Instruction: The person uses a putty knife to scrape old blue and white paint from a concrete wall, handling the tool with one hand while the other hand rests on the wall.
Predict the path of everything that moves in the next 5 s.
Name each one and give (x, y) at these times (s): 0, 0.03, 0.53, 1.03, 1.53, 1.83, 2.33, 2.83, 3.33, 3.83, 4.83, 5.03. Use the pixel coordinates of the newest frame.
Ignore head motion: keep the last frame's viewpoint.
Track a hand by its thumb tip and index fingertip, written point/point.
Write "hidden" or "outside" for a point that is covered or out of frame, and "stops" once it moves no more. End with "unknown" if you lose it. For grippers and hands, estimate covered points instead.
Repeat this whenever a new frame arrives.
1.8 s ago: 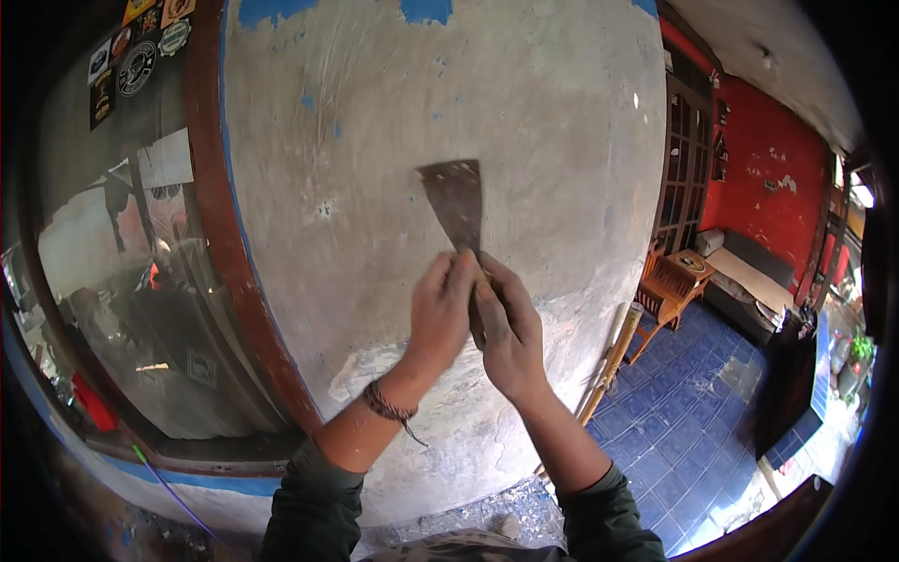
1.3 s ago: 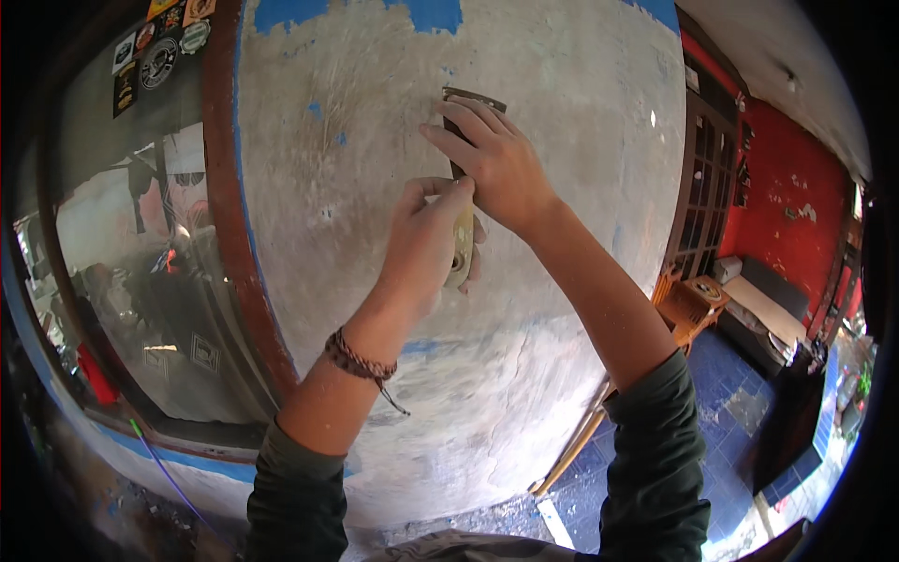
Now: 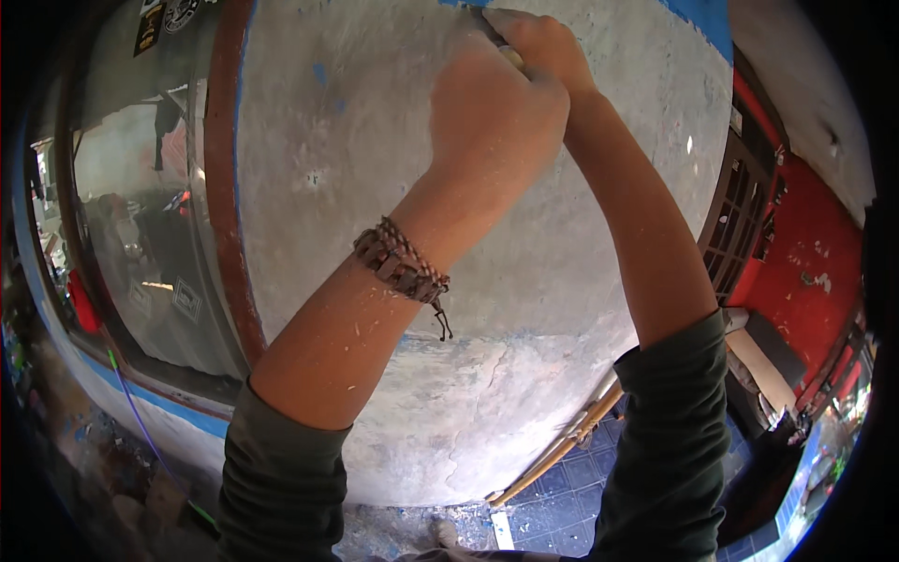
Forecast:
metal putty knife with yellowish handle: (500, 42) (501, 45) (495, 58) (494, 47) (496, 42) (498, 42) (507, 66) (499, 20) (497, 34) (513, 31) (523, 9) outside
left hand: (530, 72)/(509, 80) (531, 73)/(513, 82) (510, 80)/(490, 92) (512, 56)/(510, 94) (512, 58)/(509, 90) (510, 60)/(509, 92) (522, 72)/(518, 105) (519, 38)/(514, 73) (514, 37)/(514, 69) (529, 44)/(521, 73) (536, 14)/(528, 41) outside/(538, 7)
right hand: (497, 49)/(498, 37) (498, 48)/(498, 36) (494, 50)/(496, 40) (500, 50)/(494, 25) (505, 43)/(503, 31) (506, 46)/(506, 35) (510, 56)/(512, 44) (502, 31)/(504, 25) (506, 36)/(506, 29) (507, 30)/(510, 20) (518, 2)/outside outside

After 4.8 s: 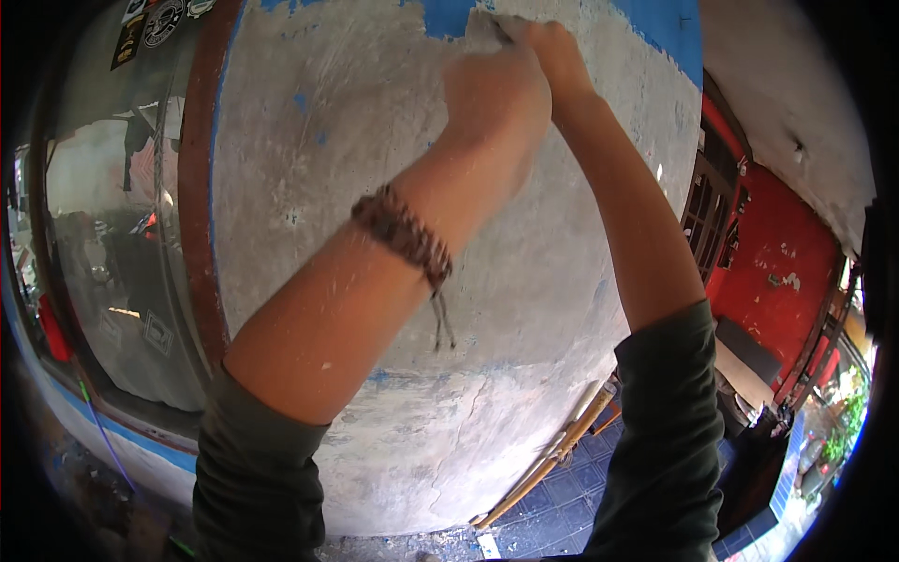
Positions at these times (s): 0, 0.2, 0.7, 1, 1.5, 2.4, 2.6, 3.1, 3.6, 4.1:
metal putty knife with yellowish handle: (503, 37) outside (501, 9) (497, 10) outside (500, 3) outside outside (424, 286) (373, 480)
left hand: (521, 44)/(514, 75) (523, 17)/(524, 38) (534, 7)/(523, 36) (515, 18)/(518, 41) (521, 7)/(508, 21) (523, 4)/(519, 22) outside/(536, 2) (516, 13)/(515, 27) (418, 323)/(421, 314) (376, 502)/(369, 511)
right hand: (495, 28)/(499, 24) (492, 13)/(494, 7) (497, 9)/(500, 1) (491, 17)/(496, 5) outside outside outside (505, 6)/outside (442, 265)/(439, 213) (394, 509)/(389, 501)

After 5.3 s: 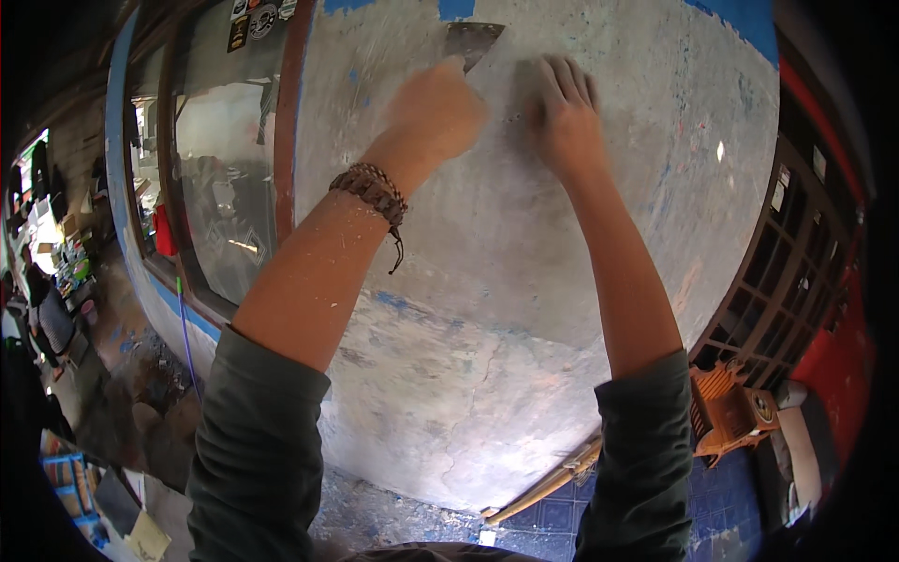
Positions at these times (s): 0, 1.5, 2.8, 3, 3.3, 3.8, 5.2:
metal putty knife with yellowish handle: (465, 59) (462, 12) hidden hidden hidden outside (473, 125)
left hand: (465, 88)/(452, 64) (500, 67)/(487, 57) (503, 3)/outside (502, 14)/(493, 6) outside (503, 16)/(491, 8) (477, 176)/(460, 141)
right hand: (541, 93)/(539, 53) (478, 37)/(473, 14) outside outside outside outside (480, 97)/(468, 70)

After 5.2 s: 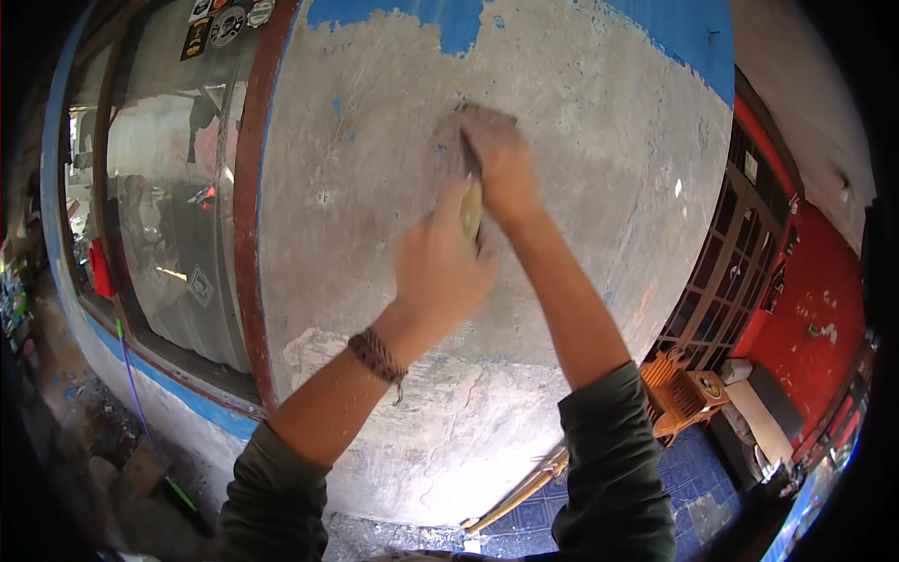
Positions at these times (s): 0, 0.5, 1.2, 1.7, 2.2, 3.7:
metal putty knife with yellowish handle: (472, 171) (508, 28) (495, 25) (490, 35) (486, 19) (472, 394)
left hand: (480, 226)/(466, 190) (545, 80)/(515, 49) (515, 72)/(513, 40) (510, 75)/(502, 43) (503, 71)/(505, 34) (371, 387)/(363, 377)
right hand: (473, 139)/(464, 111) (491, 24)/(489, 9) (494, 15)/(492, 5) (491, 24)/(490, 12) (489, 27)/(483, 7) (476, 430)/(488, 409)

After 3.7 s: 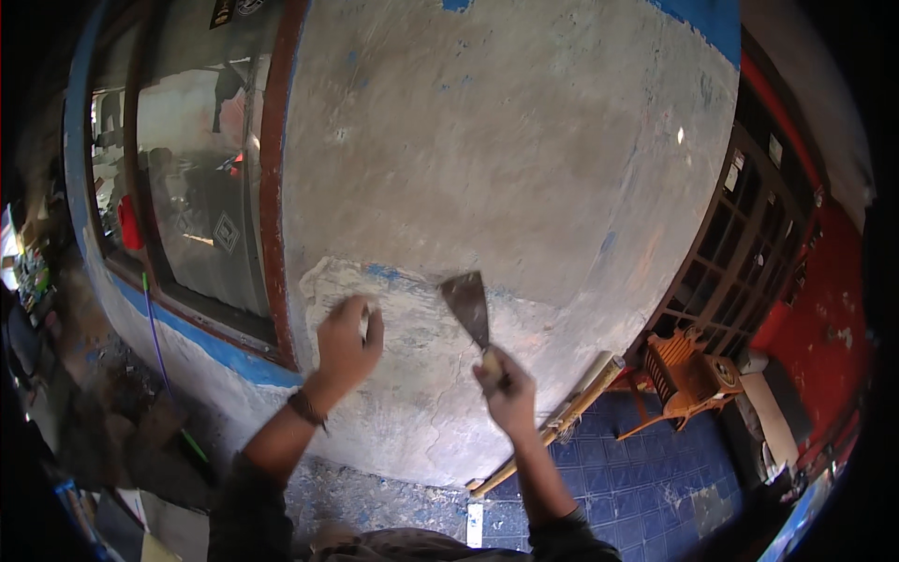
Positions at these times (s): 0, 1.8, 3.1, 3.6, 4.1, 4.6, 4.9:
metal putty knife with yellowish handle: (476, 327) (503, 41) (509, 39) (517, 20) (531, 10) (516, 28) (528, 17)
left hand: (378, 311)/(371, 301) (369, 147)/(387, 67) unknown
right hand: (478, 363)/(492, 344) (501, 45)/(533, 48) (507, 48)/(534, 53) (518, 35)/(547, 38) (529, 19)/(554, 30) (517, 41)/(545, 44) (524, 36)/(552, 38)

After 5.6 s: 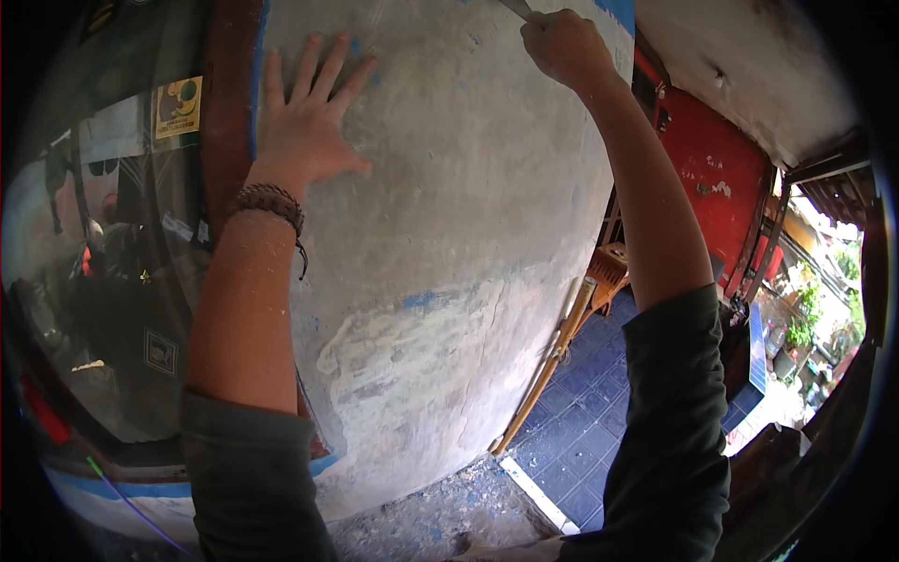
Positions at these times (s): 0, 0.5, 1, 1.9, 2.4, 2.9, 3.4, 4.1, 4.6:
metal putty knife with yellowish handle: (523, 10) outside outside outside (516, 19) (512, 72) (510, 36) (514, 36) hidden
right hand: (536, 16)/(550, 24) (532, 4)/(539, 5) outside/(543, 13) outside outside (519, 101)/(522, 86) (524, 69)/(526, 72) (529, 53)/(532, 53) (522, 48)/(534, 50)

